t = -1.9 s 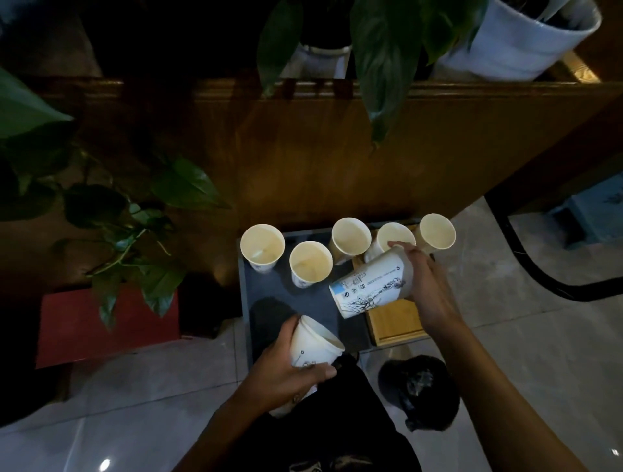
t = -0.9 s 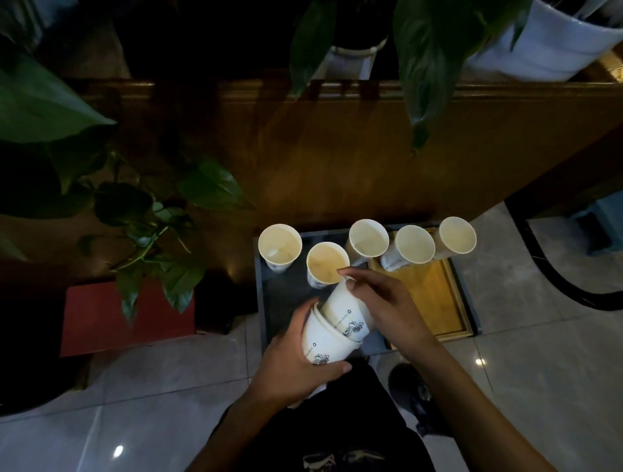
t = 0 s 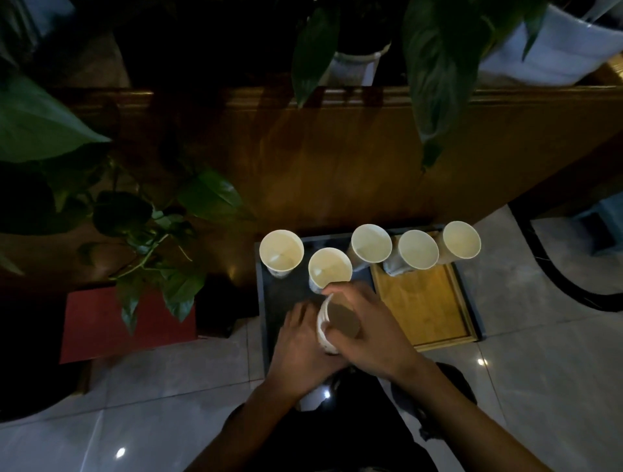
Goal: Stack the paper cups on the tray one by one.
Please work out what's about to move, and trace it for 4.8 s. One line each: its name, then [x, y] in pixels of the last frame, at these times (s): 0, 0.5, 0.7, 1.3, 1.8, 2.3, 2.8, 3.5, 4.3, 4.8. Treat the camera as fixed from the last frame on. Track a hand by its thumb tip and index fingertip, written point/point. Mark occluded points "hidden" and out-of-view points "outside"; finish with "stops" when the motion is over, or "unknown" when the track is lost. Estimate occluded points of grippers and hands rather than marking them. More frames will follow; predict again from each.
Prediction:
white printed paper cup: [324, 336] [366, 302] [370, 302] [381, 301] [391, 301] stops
white printed paper cup: [338, 319] [371, 289] [374, 291] [383, 296] [390, 301] stops
white printed paper cup: [281, 253] [281, 253] [281, 253] [281, 253] [281, 253] [289, 251] [276, 257] [269, 252] [311, 269] [382, 307]
white printed paper cup: [329, 270] [329, 270] [329, 270] [329, 270] [329, 270] [329, 270] [325, 268] [317, 268] [355, 256] [428, 242]
left hand: [354, 347]/[334, 306] [381, 321]/[367, 290] [376, 316]/[362, 290] [373, 336]/[361, 318] [289, 289]/[280, 264] [297, 270]/[290, 228] [286, 272]/[261, 213] [264, 247]/[253, 239] [328, 240]/[268, 212] [427, 275]/[363, 245]
right hand: [325, 323]/[326, 289] [363, 288]/[375, 278] [361, 291]/[374, 282] [360, 291]/[374, 286] [359, 292]/[374, 281] [353, 282]/[363, 257] [316, 281]/[328, 249] [308, 281]/[317, 245] [376, 245]/[373, 210] [485, 202]/[472, 185]

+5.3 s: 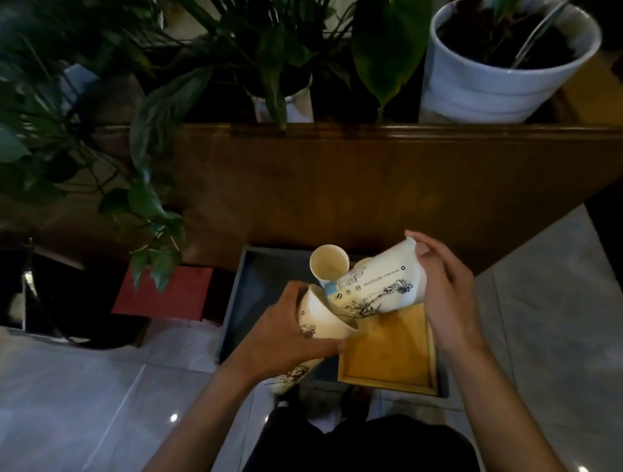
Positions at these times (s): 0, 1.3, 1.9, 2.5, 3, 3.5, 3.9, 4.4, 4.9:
white printed paper cup: [313, 336] [351, 359] [357, 361] [342, 368] [304, 367] [293, 359] [292, 353] [297, 343] [297, 338]
white printed paper cup: [378, 283] [369, 338] [365, 344] [350, 352] [315, 352] [302, 343] [301, 336] [304, 324] [303, 321]
white printed paper cup: [329, 265] [329, 265] [329, 265] [329, 265] [321, 267] [322, 267] [320, 251] [338, 270] [336, 291]
left hand: [344, 349]/[320, 289] [385, 396]/[355, 316] [389, 380]/[351, 314] [368, 391]/[331, 327] [337, 392]/[300, 338] [324, 383]/[285, 336] [326, 377]/[285, 325] [326, 368]/[286, 323] [328, 362]/[289, 306]
right hand: [425, 247]/[407, 230] [366, 308]/[351, 297] [350, 308]/[333, 314] [315, 319]/[310, 320] [307, 274]/[309, 245] [316, 281]/[310, 245] [318, 228]/[314, 206] [371, 232]/[351, 219] [375, 258]/[353, 242]

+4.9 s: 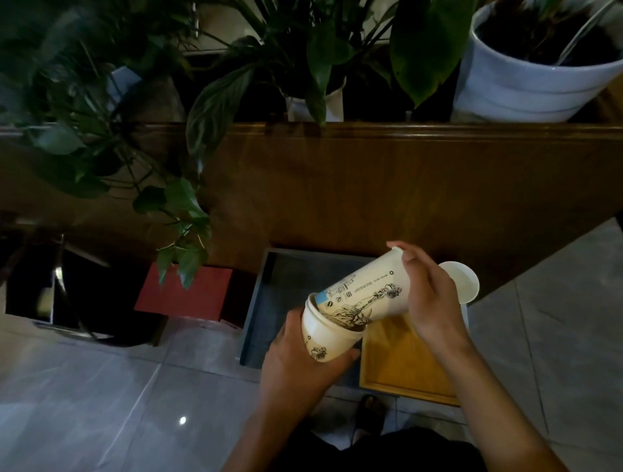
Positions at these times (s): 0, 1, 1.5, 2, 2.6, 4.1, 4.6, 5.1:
white printed paper cup: [328, 337] [339, 341] [337, 339] [340, 351] [353, 370] [411, 342] [411, 262] [398, 273]
white printed paper cup: [332, 321] [345, 328] [342, 324] [345, 338] hidden hidden hidden hidden
white printed paper cup: [366, 292] [363, 306] [349, 308] [350, 322] [364, 346] hidden hidden hidden
left hand: [360, 362]/[319, 305] [371, 366]/[335, 301] [373, 367]/[334, 309] [375, 381]/[336, 322] [379, 399]/[344, 336] [397, 408]/[369, 327] [359, 349]/[329, 294] [363, 346]/[336, 296]
right hand: [411, 257]/[385, 242] [364, 283]/[347, 265] [341, 294]/[326, 281] [329, 300]/[321, 304] [341, 300]/[335, 321] [413, 322]/[411, 299] [403, 249]/[417, 224] [382, 265]/[401, 239]

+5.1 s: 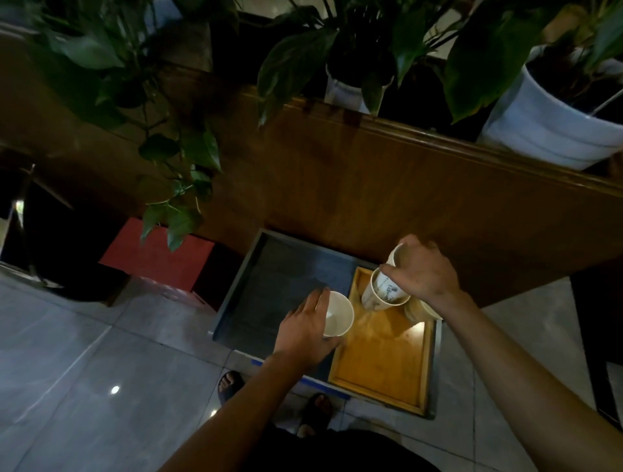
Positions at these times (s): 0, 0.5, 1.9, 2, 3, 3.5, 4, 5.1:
white printed paper cup: [334, 314] [336, 313] [346, 309] [347, 310] [354, 326] [372, 350] [406, 372] [505, 373]
white printed paper cup: [392, 278] [380, 281] [376, 277] [376, 277] [384, 283] stops
left hand: [344, 342]/[328, 288] [343, 340]/[327, 289] [343, 339]/[326, 291] [343, 338]/[326, 290] [351, 349]/[332, 300] [356, 392]/[337, 338] [376, 412]/[357, 361] [444, 364]/[434, 337]
right hand: [380, 268]/[401, 247] [365, 282]/[384, 261] [366, 259]/[383, 262] [364, 258]/[382, 262] [353, 324]/[349, 332] [382, 340]/[378, 355] [381, 345]/[377, 329] [481, 351]/[486, 334]

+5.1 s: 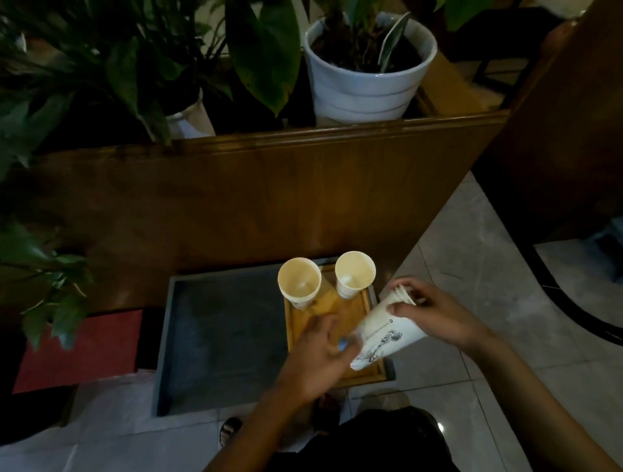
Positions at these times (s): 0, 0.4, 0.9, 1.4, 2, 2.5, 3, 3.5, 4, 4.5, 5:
white printed paper cup: [385, 333] [415, 361] [407, 382] [399, 377] [397, 348] [375, 267] [347, 255] [342, 266] [339, 276] [337, 272] [344, 268]
left hand: [362, 337]/[350, 315] [374, 273]/[338, 246] [376, 281]/[357, 245] [353, 291]/[364, 254] [317, 268]/[306, 227] [233, 385]/[215, 360] [245, 403]/[217, 362] [247, 405]/[218, 361] [249, 406]/[218, 360] [245, 409]/[218, 361] [241, 403]/[220, 359]
right hand: [391, 308]/[389, 290] [430, 342]/[441, 330] [422, 365]/[433, 357] [415, 359]/[426, 348] [414, 324]/[422, 314] [386, 247]/[392, 223] [344, 253]/[347, 211] [338, 284]/[326, 240] [336, 298]/[327, 260] [323, 263]/[334, 250] [326, 253]/[337, 246]

